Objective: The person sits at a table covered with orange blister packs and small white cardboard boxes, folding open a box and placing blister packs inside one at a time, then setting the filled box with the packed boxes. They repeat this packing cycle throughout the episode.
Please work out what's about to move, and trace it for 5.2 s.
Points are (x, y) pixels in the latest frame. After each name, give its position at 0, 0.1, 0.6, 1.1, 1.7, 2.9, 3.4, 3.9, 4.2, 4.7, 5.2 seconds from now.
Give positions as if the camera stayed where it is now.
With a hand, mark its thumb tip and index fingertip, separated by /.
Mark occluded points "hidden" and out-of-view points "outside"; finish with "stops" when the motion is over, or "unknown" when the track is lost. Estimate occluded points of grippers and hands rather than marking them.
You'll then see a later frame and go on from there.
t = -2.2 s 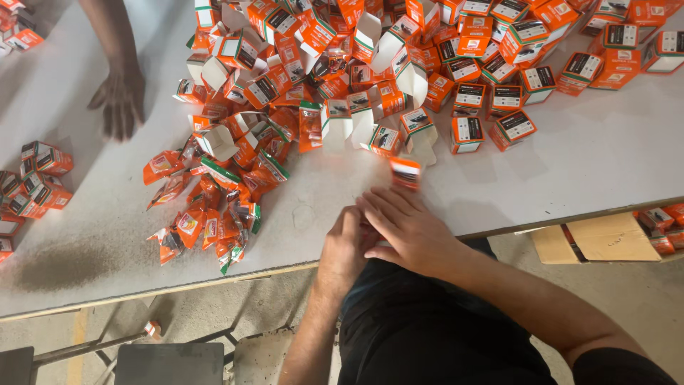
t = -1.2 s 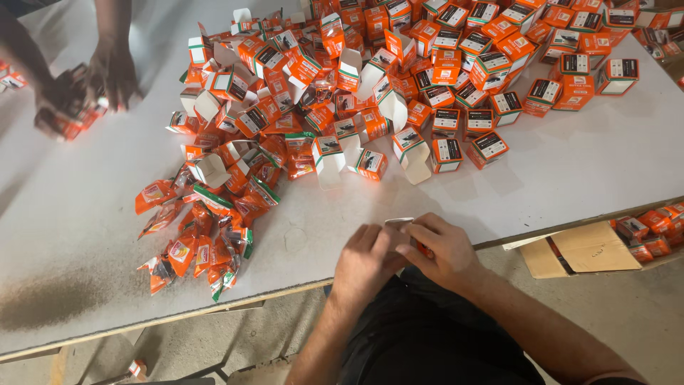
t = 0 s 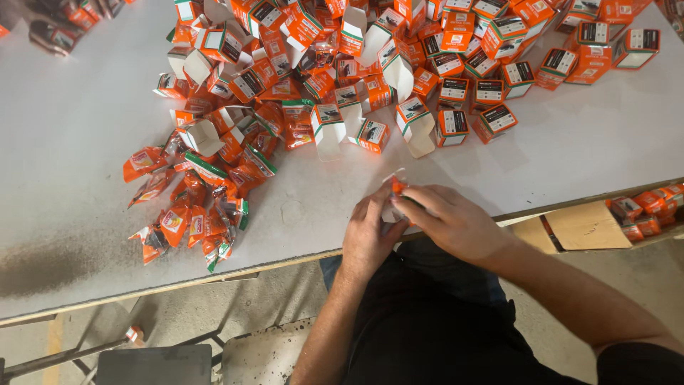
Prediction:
orange and white carton: (393, 201) (395, 200) (400, 203) (402, 197) (400, 198) (491, 130) (492, 114) stops
orange plastic packet: (399, 188) (399, 201) (404, 206) hidden hidden hidden hidden hidden hidden hidden hidden
orange and white carton: (327, 125) (327, 125) (327, 125) (327, 125) (327, 125) (327, 125) (327, 125) (327, 136) (316, 139) (331, 155) (386, 198)
orange plastic packet: (298, 123) (298, 123) (298, 123) (298, 123) (298, 123) (298, 123) (302, 124) (338, 176) hidden hidden hidden
orange and white carton: (495, 122) (495, 122) (495, 122) (495, 122) (495, 122) (513, 108) (541, 97) stops
left hand: (409, 222)/(390, 181) (408, 223)/(390, 182) (413, 222)/(399, 195) (402, 227)/(397, 202) (404, 220)/(396, 203) (396, 226)/(392, 209) (287, 135)/(300, 109) (333, 184)/(332, 174) (361, 188)/(359, 178) (339, 162)/(328, 137) (386, 212)/(382, 203)
right hand: (417, 224)/(400, 201) (419, 220)/(399, 196) (409, 209)/(412, 196) (408, 216)/(402, 193) (415, 207)/(410, 191) (491, 146)/(493, 139) (386, 222)/(380, 210) (382, 220)/(375, 193) (367, 224)/(372, 184) (393, 217)/(381, 199) (406, 193)/(407, 185)

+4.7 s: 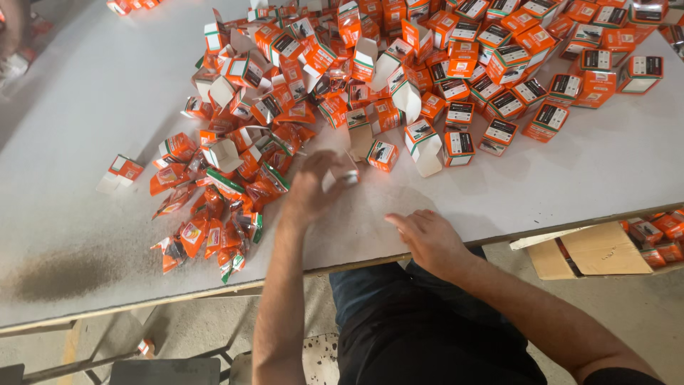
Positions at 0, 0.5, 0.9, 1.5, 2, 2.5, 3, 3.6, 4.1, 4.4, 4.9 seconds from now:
orange and white carton: (342, 173) (395, 216) (400, 213) (402, 210) (404, 213) (405, 214) (410, 207) (409, 210) (415, 219) (415, 219) (449, 207)
orange plastic packet: hidden hidden hidden (458, 229) (408, 217) (407, 217) hidden hidden hidden hidden hidden
left hand: (350, 180)/(340, 156) (395, 229)/(390, 220) (392, 236)/(387, 219) (408, 233)/(393, 198) (413, 235)/(403, 198) (415, 231)/(399, 204) (409, 237)/(405, 213) (413, 232)/(405, 214) (412, 235)/(392, 223) (416, 236)/(407, 217) (362, 216)/(366, 201)
right hand: (402, 235)/(390, 217) (414, 211)/(415, 203) (420, 205)/(420, 201) (445, 244)/(454, 209) (426, 239)/(414, 214) (416, 219)/(410, 207) (406, 234)/(408, 204) (418, 217)/(411, 206) (418, 236)/(413, 216) (419, 236)/(412, 222) (450, 223)/(438, 210)

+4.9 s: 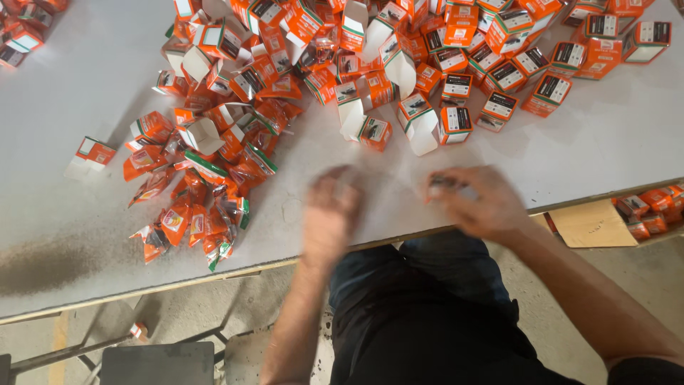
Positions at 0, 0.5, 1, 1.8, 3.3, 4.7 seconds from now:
orange and white carton: (445, 187) (501, 134) stops
orange and white carton: (418, 122) (418, 122) (418, 122) (434, 161) (401, 190) (408, 203)
orange plastic packet: hidden hidden (395, 155) (490, 200) (402, 201) hidden
orange and white carton: (322, 84) (292, 101) (277, 111) stops
left hand: (354, 198)/(358, 182) (291, 133)/(291, 124) (387, 186)/(394, 179) (416, 188)/(424, 149) (412, 216)/(393, 182) (405, 216)/(391, 204)
right hand: (445, 203)/(432, 191) (417, 195)/(416, 174) (388, 162)/(396, 130) (467, 187)/(466, 178) (407, 201)/(404, 190) (413, 215)/(408, 197)

